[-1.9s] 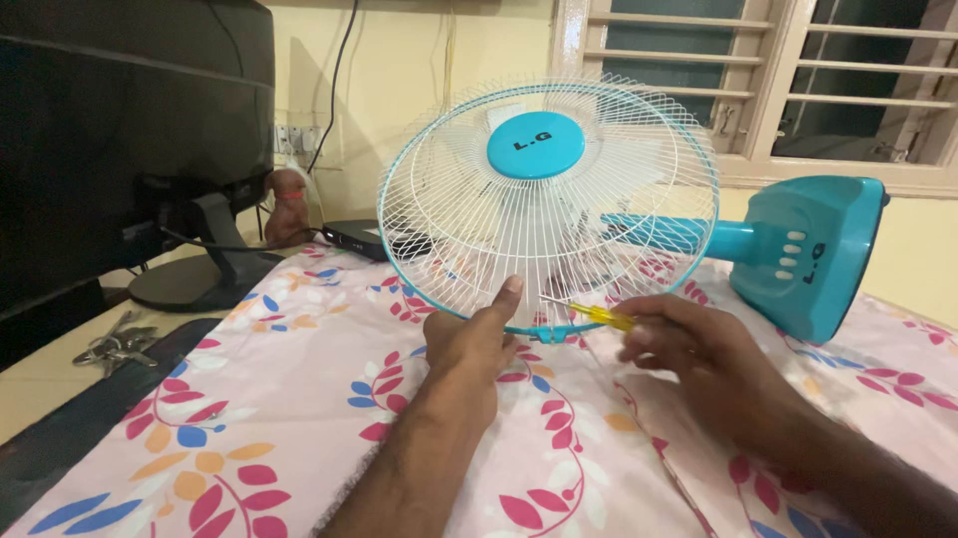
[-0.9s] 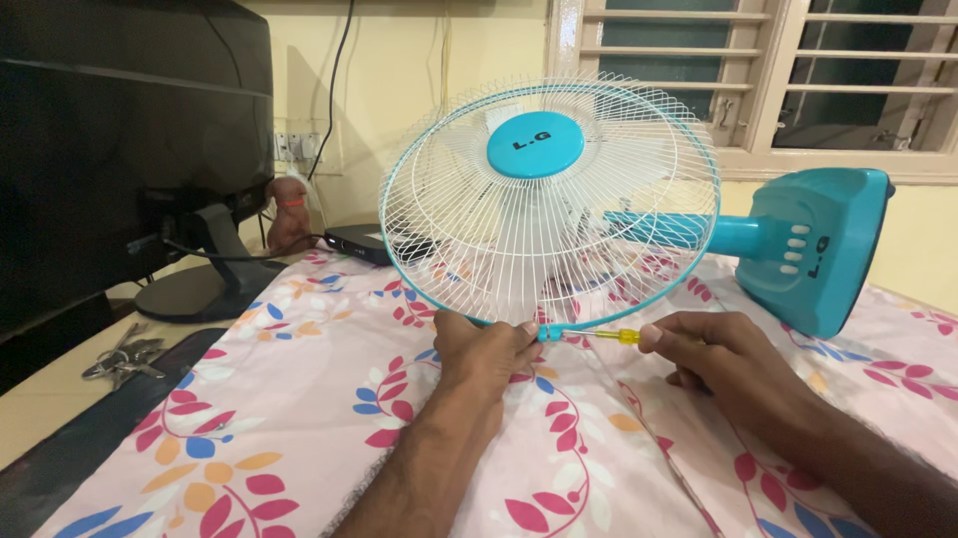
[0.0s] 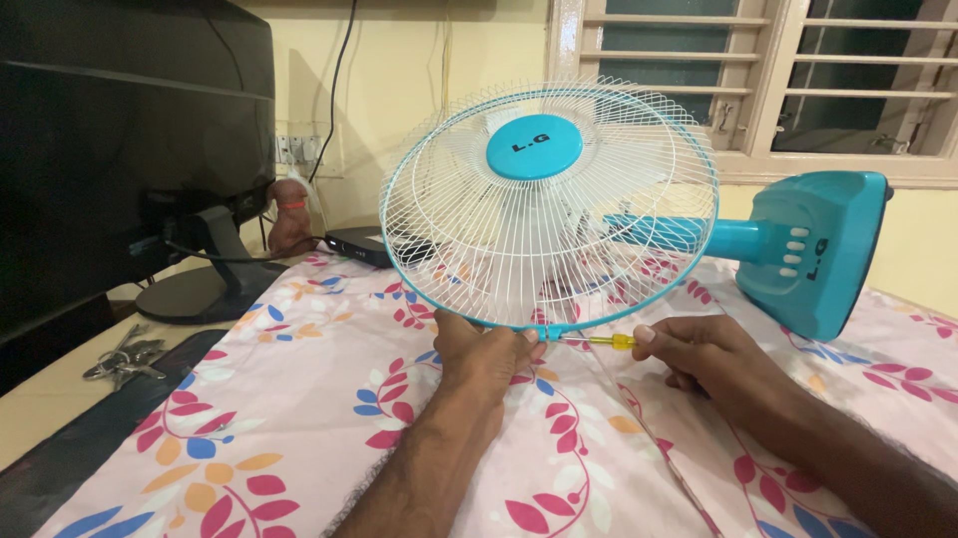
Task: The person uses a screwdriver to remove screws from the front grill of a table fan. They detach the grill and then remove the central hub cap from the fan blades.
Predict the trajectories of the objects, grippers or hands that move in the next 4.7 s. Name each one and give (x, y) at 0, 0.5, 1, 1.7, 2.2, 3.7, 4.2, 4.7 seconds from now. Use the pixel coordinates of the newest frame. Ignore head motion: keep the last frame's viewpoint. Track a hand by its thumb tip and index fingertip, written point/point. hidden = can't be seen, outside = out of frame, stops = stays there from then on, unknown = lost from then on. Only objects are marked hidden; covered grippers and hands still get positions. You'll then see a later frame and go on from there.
yellow-handled screwdriver: (623, 342) (619, 332) (621, 324) (630, 334) (627, 332) (624, 336) (647, 316) (647, 313)
left hand: (526, 333)/(487, 301) (528, 334)/(481, 312) (542, 315)/(448, 297) (548, 327)/(548, 322) (549, 327)/(544, 330) (548, 323)/(543, 337) (549, 327)/(551, 341) (547, 326)/(551, 339)
right hand: (642, 334)/(645, 366) (637, 341)/(633, 329) (629, 332)/(628, 334) (646, 325)/(645, 361) (643, 321)/(641, 359) (625, 320)/(630, 333) (610, 314)/(622, 321) (618, 322)/(633, 303)

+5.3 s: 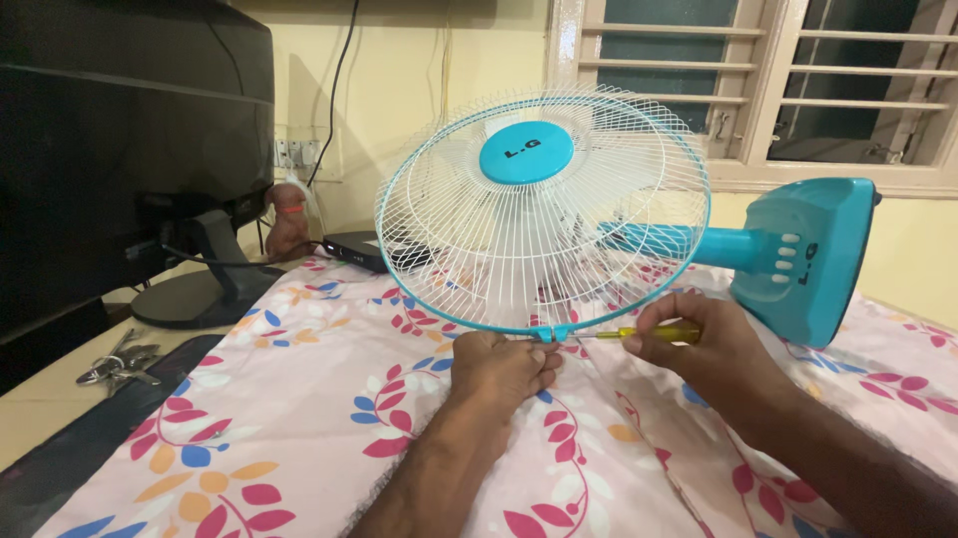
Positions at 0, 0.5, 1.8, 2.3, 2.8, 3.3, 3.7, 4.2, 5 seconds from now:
teal plastic rim ring: (552, 333) (551, 337) (554, 338) (555, 338) (555, 338) (555, 337) (562, 336) (577, 353) (577, 353)
left hand: (537, 350)/(545, 346) (538, 336)/(544, 342) (539, 340)/(545, 349) (538, 340)/(545, 347) (538, 340)/(544, 347) (537, 341)/(546, 347) (546, 343)/(551, 349) (566, 348)/(572, 362) (564, 350)/(570, 364)
right hand: (631, 340)/(641, 341) (635, 336)/(642, 337) (650, 327)/(655, 318) (650, 336)/(654, 321) (648, 346)/(649, 330) (652, 352)/(651, 325) (668, 319)/(663, 307) (678, 319)/(682, 306) (670, 336)/(673, 310)

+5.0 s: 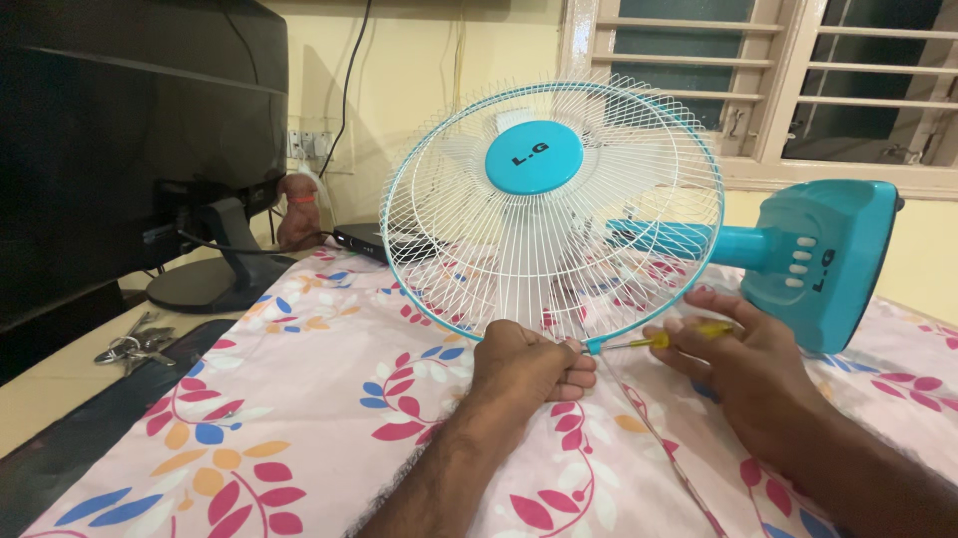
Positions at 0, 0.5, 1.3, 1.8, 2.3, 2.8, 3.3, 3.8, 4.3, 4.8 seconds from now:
yellow-handled screwdriver: (662, 339) (663, 337) (666, 333) (665, 331) (663, 336) (713, 355) (720, 375) (729, 322) (721, 311) (721, 332)
teal plastic rim ring: (587, 345) (586, 346) (589, 347) (590, 348) (588, 348) (584, 352) (586, 350) (592, 347) (596, 351) (589, 323)
left hand: (575, 342)/(579, 356) (575, 343)/(578, 361) (577, 342)/(580, 359) (575, 344)/(581, 360) (576, 343)/(579, 359) (516, 321)/(533, 331) (454, 309)/(441, 327) (478, 300)/(427, 306) (489, 319)/(464, 294) (485, 276)/(452, 262)
right hand: (681, 330)/(685, 305) (681, 316)/(699, 300) (689, 313)/(680, 322) (699, 310)/(695, 313) (702, 324)/(707, 319) (730, 325)/(708, 318) (695, 278)/(691, 294) (679, 278)/(688, 292) (673, 297)/(702, 272) (677, 282)/(702, 260)

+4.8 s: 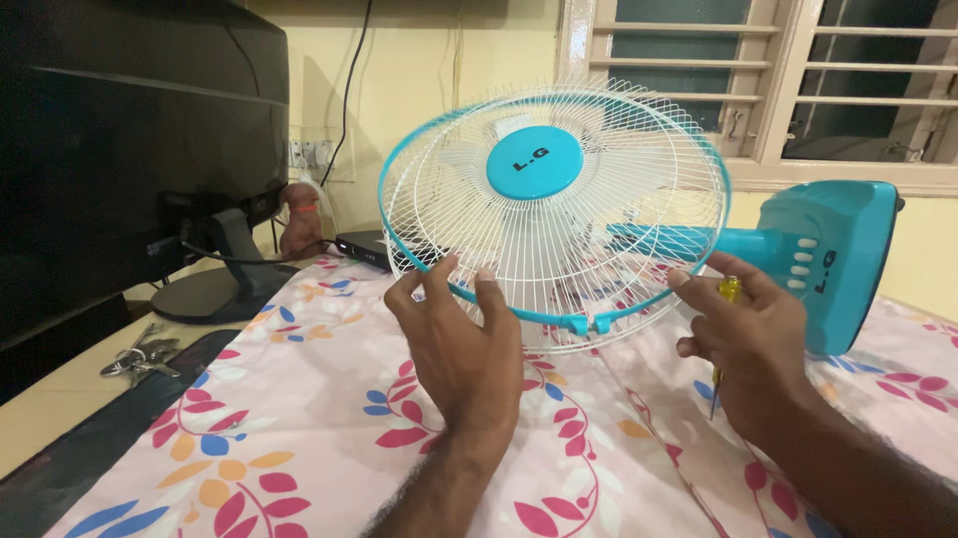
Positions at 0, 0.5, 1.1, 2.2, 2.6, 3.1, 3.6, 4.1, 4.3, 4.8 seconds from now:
yellow-handled screwdriver: (723, 332) (720, 342) (706, 325) (661, 310) stops
teal plastic rim ring: (590, 324) (585, 327) (571, 315) (573, 324) stops
left hand: (486, 279)/(452, 265) (599, 339)/(580, 314) (592, 325)/(578, 309) (585, 330)/(577, 311) (587, 335)/(578, 314) (590, 338)/(580, 318) (586, 339)/(582, 318) (588, 340)/(583, 318) (588, 339)/(577, 319) (587, 336)/(575, 317)
right hand: (678, 282)/(702, 260) (685, 282)/(697, 270) (730, 292)/(706, 294) (710, 290)/(701, 291) (702, 294)/(691, 295) (700, 294)/(690, 299) (715, 286)/(698, 279) (715, 293)/(706, 282) (711, 306)/(706, 279) (704, 303)/(692, 279)

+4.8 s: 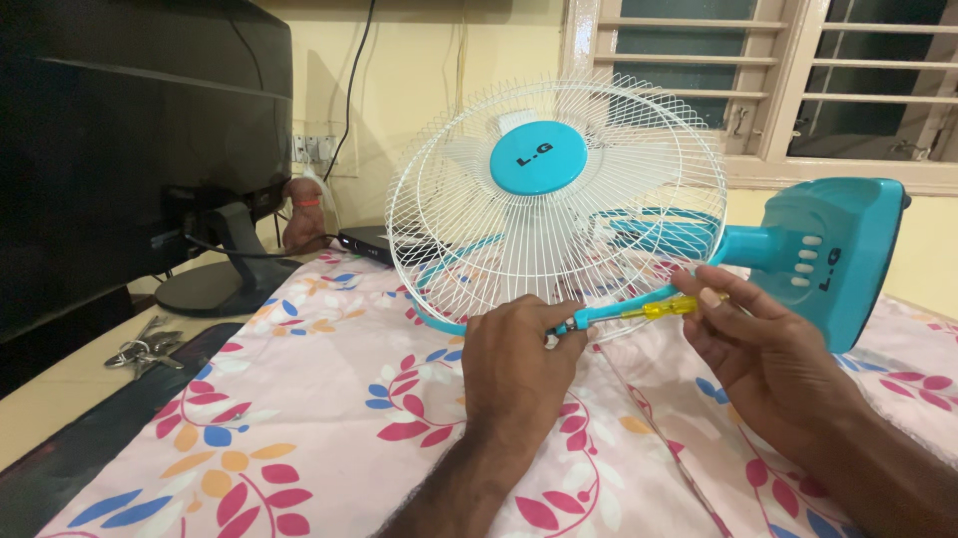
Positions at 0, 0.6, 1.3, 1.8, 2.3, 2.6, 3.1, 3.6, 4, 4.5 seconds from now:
right hand: (710, 299)/(697, 276) (725, 290)/(709, 273) (725, 299)/(720, 271) (716, 300)/(717, 259) (713, 300)/(708, 261) (717, 290)/(706, 268) (730, 279)/(703, 267) (706, 288)/(700, 261) (721, 290)/(707, 278) (725, 278)/(711, 280)

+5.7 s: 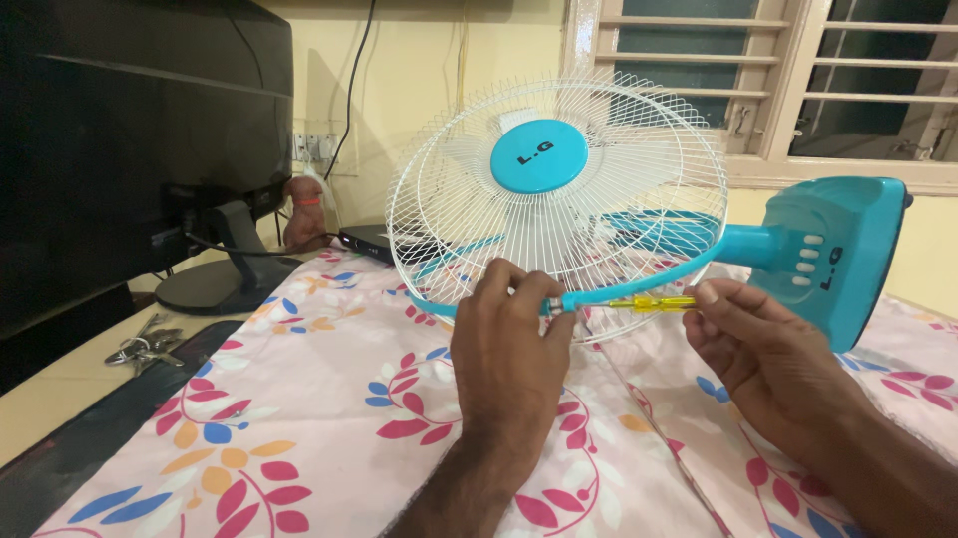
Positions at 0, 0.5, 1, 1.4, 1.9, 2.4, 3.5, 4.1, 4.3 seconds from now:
left hand: (573, 321)/(559, 295) (576, 317)/(560, 305) (575, 319)/(562, 303) (573, 326)/(561, 308) (572, 325)/(559, 309) (577, 324)/(558, 310) (571, 331)/(558, 312) stops

